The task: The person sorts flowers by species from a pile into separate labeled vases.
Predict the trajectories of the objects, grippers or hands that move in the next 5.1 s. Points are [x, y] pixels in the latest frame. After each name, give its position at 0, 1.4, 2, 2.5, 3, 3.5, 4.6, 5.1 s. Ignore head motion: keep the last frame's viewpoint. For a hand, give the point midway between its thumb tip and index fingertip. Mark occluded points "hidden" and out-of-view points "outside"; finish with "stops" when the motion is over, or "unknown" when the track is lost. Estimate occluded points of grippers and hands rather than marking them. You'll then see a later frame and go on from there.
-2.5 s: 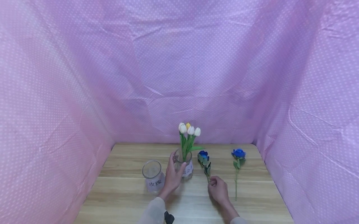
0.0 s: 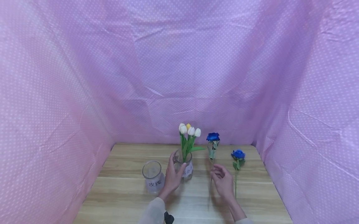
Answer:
dark blue rose: [213, 149] [211, 133] [203, 128] [195, 126] [186, 125] [176, 121] [159, 125] [157, 133]
left hand: [179, 158] [177, 158] [178, 155] [167, 155] [155, 162] [147, 168] [148, 172] [148, 172]
right hand: [211, 171] [210, 159] [202, 155] [194, 152] [184, 151] [172, 146] [157, 147] [155, 155]

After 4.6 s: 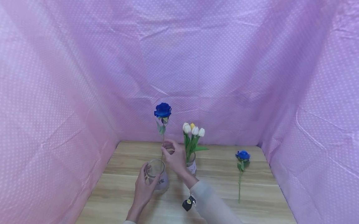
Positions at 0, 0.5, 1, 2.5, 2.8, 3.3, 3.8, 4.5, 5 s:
dark blue rose: [163, 124] [161, 132] [160, 138] [159, 154] stops
right hand: [161, 145] [159, 154] [158, 160] [161, 164] [164, 165] [173, 166] [188, 166] [211, 169] [224, 172]

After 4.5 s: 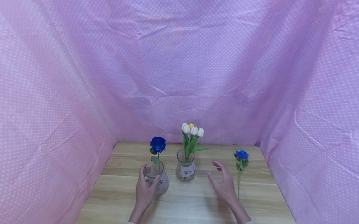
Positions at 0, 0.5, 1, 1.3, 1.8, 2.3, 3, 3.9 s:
bright blue rose: [241, 164] [241, 164] [241, 164] [241, 164] [241, 164] [241, 164] [235, 165] [231, 158]
right hand: [210, 169] [223, 172] [235, 175] [238, 176] [240, 177] [239, 178] [238, 181] [232, 175]

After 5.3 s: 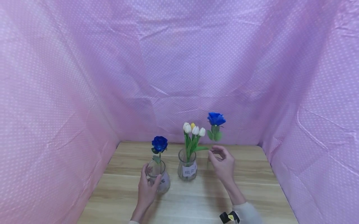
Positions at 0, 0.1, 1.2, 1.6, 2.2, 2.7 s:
bright blue rose: [214, 133] [211, 132] [172, 132] [170, 137] [167, 147] [163, 162]
right hand: [210, 152] [206, 151] [167, 148] [164, 153] [162, 162] [162, 168]

